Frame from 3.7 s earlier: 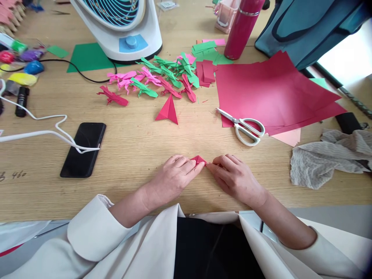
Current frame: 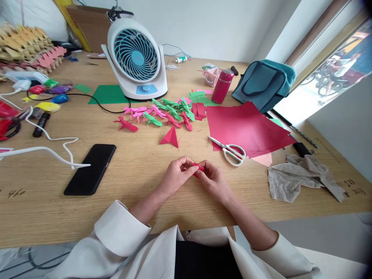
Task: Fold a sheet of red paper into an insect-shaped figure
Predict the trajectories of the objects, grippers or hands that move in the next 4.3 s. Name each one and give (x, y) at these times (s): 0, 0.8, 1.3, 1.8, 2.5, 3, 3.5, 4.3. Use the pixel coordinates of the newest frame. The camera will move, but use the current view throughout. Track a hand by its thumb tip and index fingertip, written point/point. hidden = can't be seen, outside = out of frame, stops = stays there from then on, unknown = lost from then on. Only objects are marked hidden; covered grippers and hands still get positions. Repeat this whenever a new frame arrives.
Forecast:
small folded red paper: (198, 169) (191, 162) (195, 168) (197, 174) (197, 178) stops
left hand: (199, 168)/(194, 169) (192, 159)/(188, 162) (193, 166)/(191, 166) (191, 173)/(193, 172) (193, 177)/(195, 175) (193, 178)/(193, 178) (192, 178)/(191, 179) (190, 179)/(190, 183)
right hand: (195, 170)/(197, 173) (190, 164)/(194, 168) (193, 171)/(196, 174) (198, 176)/(197, 175) (199, 177)/(199, 177) (198, 180)/(198, 179) (199, 180)/(197, 181) (198, 180)/(197, 182)

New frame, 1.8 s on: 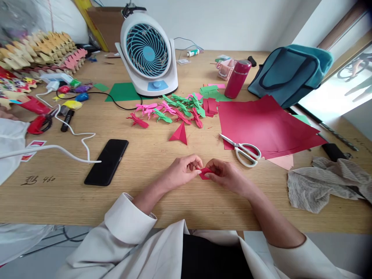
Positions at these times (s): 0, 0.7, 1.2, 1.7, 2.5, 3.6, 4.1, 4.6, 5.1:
left hand: (199, 171)/(201, 170) (201, 175)/(203, 174) (201, 177)/(201, 176) (200, 176)/(199, 177) (198, 177)/(198, 181) (196, 178)/(195, 182) (195, 179)/(195, 181) (195, 177)/(194, 180) (191, 187)/(200, 179)
right hand: (206, 175)/(206, 174) (207, 176)/(208, 176) (207, 178)/(206, 178) (207, 179)/(205, 180) stops

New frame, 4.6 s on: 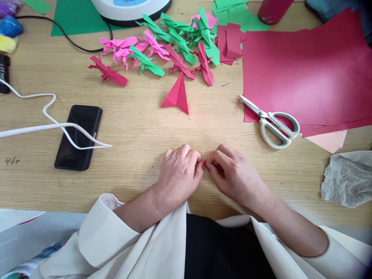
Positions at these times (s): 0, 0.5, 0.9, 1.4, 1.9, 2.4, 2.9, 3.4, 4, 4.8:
small folded red paper: (205, 163) (204, 163) (203, 163) (203, 163) (207, 165) (208, 165) (210, 164) (211, 165) (211, 166) (211, 170)
left hand: (198, 162)/(197, 165) (193, 176)/(204, 166) (191, 181)/(204, 168) (191, 179)/(204, 166) (192, 179)/(202, 168) (193, 179)/(204, 167) (193, 179)/(206, 167) (195, 179)/(206, 167) (196, 179)/(209, 166) (202, 170)/(205, 171)
right hand: (210, 163)/(212, 169) (210, 163)/(212, 169) (210, 162)/(212, 169) (209, 162)/(212, 169) (214, 164)/(215, 171) (217, 163)/(215, 171) (219, 164)/(219, 170) (221, 164)/(220, 171) (220, 164)/(219, 171) (216, 165)/(214, 163)

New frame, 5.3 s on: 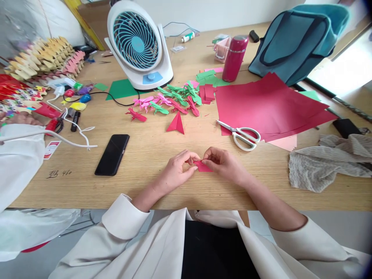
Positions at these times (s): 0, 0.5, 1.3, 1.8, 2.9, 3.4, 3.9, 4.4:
small folded red paper: (202, 165) (202, 165) (201, 164) (204, 160) (208, 149) (202, 148) (205, 153) (205, 144)
left hand: (194, 167)/(199, 162) (195, 165)/(199, 162) (193, 163)/(196, 164) (200, 158)/(200, 149) (211, 146)/(207, 147) (204, 144)/(200, 147) (210, 151)/(206, 154) (204, 150)/(207, 153)
right hand: (202, 162)/(205, 163) (202, 161)/(206, 161) (203, 162)/(205, 163) (201, 163)/(205, 166) (205, 148)/(209, 155) (207, 147)/(207, 147) (207, 147)/(208, 147) (211, 146)/(209, 143)

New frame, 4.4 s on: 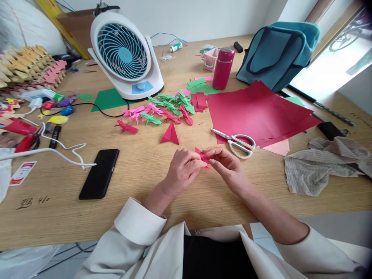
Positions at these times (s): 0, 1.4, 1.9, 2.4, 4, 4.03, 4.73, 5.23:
small folded red paper: (203, 157) (206, 157) (202, 161) (202, 165) (202, 165) (202, 165) (203, 163) (204, 160)
left hand: (202, 164)/(205, 166) (198, 153)/(200, 152) (200, 157)/(199, 158) (201, 158)/(199, 162) unknown
right hand: (210, 159)/(208, 156) (208, 159)/(211, 159) (200, 165)/(205, 160) (198, 164)/(204, 169) (199, 161)/(206, 167) (199, 161)/(206, 167) (200, 160)/(207, 165) (203, 159)/(207, 162)

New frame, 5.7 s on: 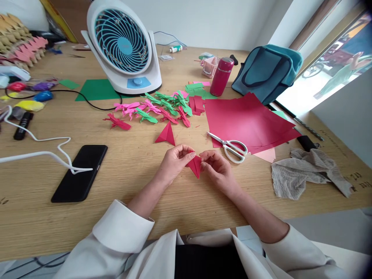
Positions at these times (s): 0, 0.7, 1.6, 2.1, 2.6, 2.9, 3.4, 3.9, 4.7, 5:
small folded red paper: (195, 164) (192, 165) (198, 165) (196, 164) (198, 178) (194, 177) (193, 175) (194, 174) (196, 174) (196, 176)
left hand: (197, 153)/(193, 153) (194, 154)/(197, 155) (194, 157)/(198, 159) (192, 157)/(197, 158) (195, 169)/(199, 170) (200, 184)/(201, 174) (193, 181)/(199, 175) (194, 179)/(200, 177) (195, 177)/(198, 181) (194, 176)/(197, 179)
right hand: (203, 163)/(202, 159) (196, 172)/(195, 160) (203, 164)/(200, 160) (201, 165)/(200, 165) (200, 173)/(198, 174) (201, 176)/(199, 176) (200, 179)/(198, 176) (200, 178)/(199, 178) (201, 179)/(201, 181) (201, 178)/(201, 182)

